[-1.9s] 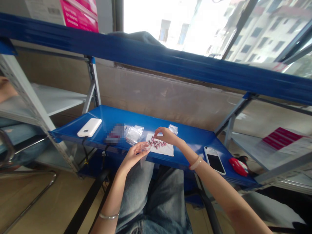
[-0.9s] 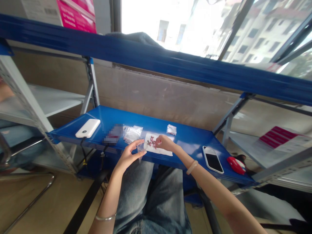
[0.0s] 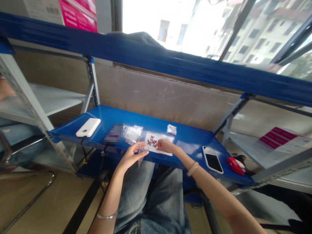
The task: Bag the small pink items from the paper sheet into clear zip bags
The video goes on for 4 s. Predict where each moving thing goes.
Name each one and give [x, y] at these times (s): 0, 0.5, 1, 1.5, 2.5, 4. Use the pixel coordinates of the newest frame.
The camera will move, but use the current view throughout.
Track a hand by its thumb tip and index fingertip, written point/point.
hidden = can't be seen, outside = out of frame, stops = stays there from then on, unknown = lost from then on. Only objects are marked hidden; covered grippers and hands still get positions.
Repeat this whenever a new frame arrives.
small clear zip bag: [141, 153] [141, 154] [143, 154] [140, 153] [139, 150] [148, 158]
left hand: [148, 152]/[146, 144] [148, 152]/[146, 144] [150, 153]/[148, 144] [146, 151]/[144, 143] [144, 147]/[142, 141] [148, 147]/[146, 144]
right hand: [158, 150]/[158, 148] [159, 147]/[156, 147] [148, 145]/[148, 144] [148, 141]/[150, 143] [147, 145]/[145, 143] [155, 147]/[153, 148]

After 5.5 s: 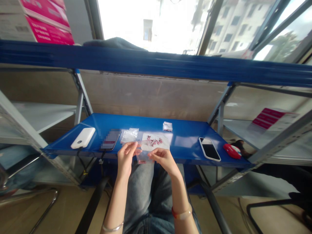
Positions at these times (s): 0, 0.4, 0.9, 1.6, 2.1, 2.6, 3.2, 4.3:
small clear zip bag: [143, 155] [148, 155] [148, 155] [148, 154] [149, 155] [148, 154] [142, 154] [157, 136]
left hand: [137, 143]/[137, 144] [142, 146]/[141, 146] [142, 146]/[141, 146] [145, 147]/[145, 148] [147, 148]/[147, 149] [146, 148]/[147, 149] [141, 145]/[140, 145] [141, 145]/[138, 141]
right hand: [149, 154]/[150, 156] [154, 146]/[153, 149] [156, 147]/[155, 148] [153, 147]/[152, 149] [151, 148]/[149, 149] [150, 147]/[148, 149] [144, 152]/[152, 139] [153, 141]/[167, 130]

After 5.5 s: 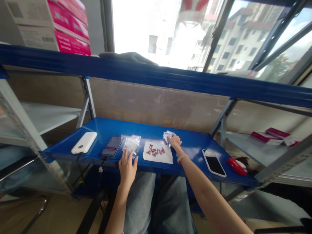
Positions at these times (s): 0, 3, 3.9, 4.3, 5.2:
small clear zip bag: hidden [129, 149] [139, 150] [149, 155] [151, 162]
left hand: [136, 157]/[133, 151] [128, 156]/[123, 150] [139, 157]/[139, 155] [147, 159]/[149, 153] [150, 160]/[153, 158]
right hand: [168, 136]/[172, 137] [158, 131]/[164, 126] [140, 156]/[137, 154] [151, 156]/[146, 156] [156, 157]/[151, 160]

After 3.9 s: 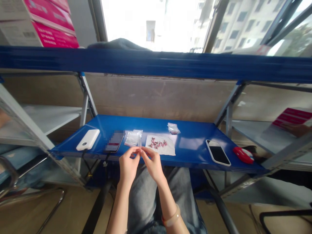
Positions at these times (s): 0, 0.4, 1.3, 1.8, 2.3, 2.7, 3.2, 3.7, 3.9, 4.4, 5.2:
small clear zip bag: [140, 144] [150, 149] [152, 155] [149, 156] [142, 154] [149, 154] [149, 155] [149, 161] [150, 162] [151, 159] [147, 156]
left hand: [140, 151]/[140, 149] [148, 152]/[149, 147] [151, 153]/[153, 151] [150, 154]/[153, 156] [141, 149]/[141, 149] [148, 151]/[150, 149] [146, 157]/[152, 146] [152, 167]/[153, 151] [154, 169]/[152, 151] [155, 166]/[152, 150] [152, 158]/[149, 150]
right hand: [141, 150]/[138, 148] [151, 149]/[147, 150] [156, 150]/[152, 153] [151, 150]/[150, 156] [145, 153]/[147, 159] [150, 152]/[147, 151] [150, 159]/[149, 150] [153, 160]/[149, 156] [156, 157]/[150, 157] [156, 154]/[151, 153] [161, 151]/[160, 148]

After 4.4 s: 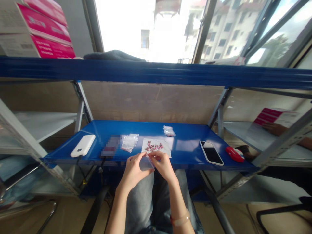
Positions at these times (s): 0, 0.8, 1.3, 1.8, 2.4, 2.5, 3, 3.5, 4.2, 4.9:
small clear zip bag: [147, 162] [143, 159] [145, 160] [144, 159] [141, 159] [141, 159] [142, 159] [141, 161] [141, 158] [143, 160]
left hand: [151, 169]/[148, 153] [148, 161]/[145, 153] [149, 165]/[146, 152] [149, 163]/[147, 153] [145, 162]/[141, 149] [145, 161]/[141, 149] [146, 161]/[143, 151] [145, 160]/[141, 149] [145, 160]/[142, 151] [144, 156]/[143, 149]
right hand: [152, 157]/[147, 156] [157, 153]/[156, 151] [155, 152]/[154, 152] [149, 152]/[148, 152] [150, 149]/[150, 149] [150, 149]/[150, 149] [145, 149]/[146, 149] [149, 148]/[150, 148] [143, 150]/[143, 149] [152, 148]/[152, 148]

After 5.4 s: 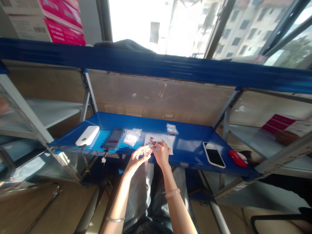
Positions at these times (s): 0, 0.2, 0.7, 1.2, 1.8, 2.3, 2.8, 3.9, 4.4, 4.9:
small clear zip bag: [147, 155] [148, 155] [147, 155] [146, 156] [142, 154] [147, 153] [144, 156] [152, 155] [158, 158] [159, 158]
left hand: [149, 155]/[149, 147] [150, 157]/[150, 148] [151, 157]/[150, 147] [148, 156]/[148, 146] [145, 153]/[143, 142] [150, 157]/[149, 148] [147, 154]/[146, 145] [152, 153]/[149, 148] [153, 151]/[152, 152] [154, 152]/[153, 153]
right hand: [153, 147]/[153, 148] [153, 144]/[153, 145] [155, 143]/[154, 144] [154, 146]/[154, 144] [155, 143]/[155, 145] [153, 146]/[152, 147] [154, 144]/[153, 144] [155, 151]/[155, 150] [164, 152]/[164, 154] [165, 153]/[165, 156]

